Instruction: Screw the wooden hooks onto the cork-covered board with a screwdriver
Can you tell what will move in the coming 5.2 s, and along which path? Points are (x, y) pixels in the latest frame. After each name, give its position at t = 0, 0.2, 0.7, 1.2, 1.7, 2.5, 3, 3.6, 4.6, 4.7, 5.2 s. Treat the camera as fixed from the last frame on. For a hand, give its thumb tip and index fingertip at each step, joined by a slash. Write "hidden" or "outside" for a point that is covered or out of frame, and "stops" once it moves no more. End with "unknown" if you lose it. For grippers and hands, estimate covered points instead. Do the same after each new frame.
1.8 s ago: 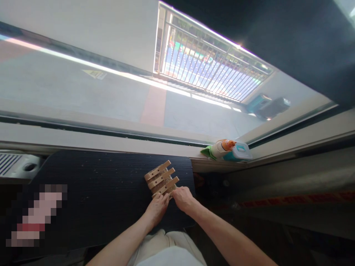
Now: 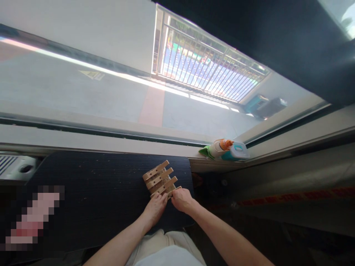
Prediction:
left hand: (167, 208)/(169, 199) (168, 208)/(170, 199) (168, 208)/(170, 199) (169, 209)/(170, 200) (164, 206)/(168, 199) (164, 205)/(168, 199) (165, 207)/(166, 199) (163, 205)/(168, 200) (163, 205)/(169, 198) (163, 204)/(169, 198) (155, 206)/(160, 195)
right hand: (171, 201)/(173, 197) (171, 202)/(172, 198) (173, 199)/(175, 198) (171, 200)/(173, 199) (179, 198)/(177, 198) (178, 196)/(178, 195) (179, 201)/(179, 197) (180, 195)/(179, 198) (175, 198)/(172, 200) unknown

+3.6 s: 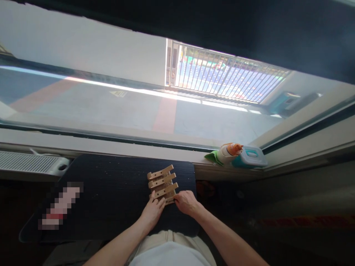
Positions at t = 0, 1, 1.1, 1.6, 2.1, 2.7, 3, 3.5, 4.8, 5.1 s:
left hand: (161, 209)/(167, 205) (162, 209)/(168, 203) (162, 208)/(168, 203) (151, 209)/(158, 199) (156, 214)/(153, 208) stops
right hand: (176, 201)/(176, 203) (171, 202)/(169, 205) unknown

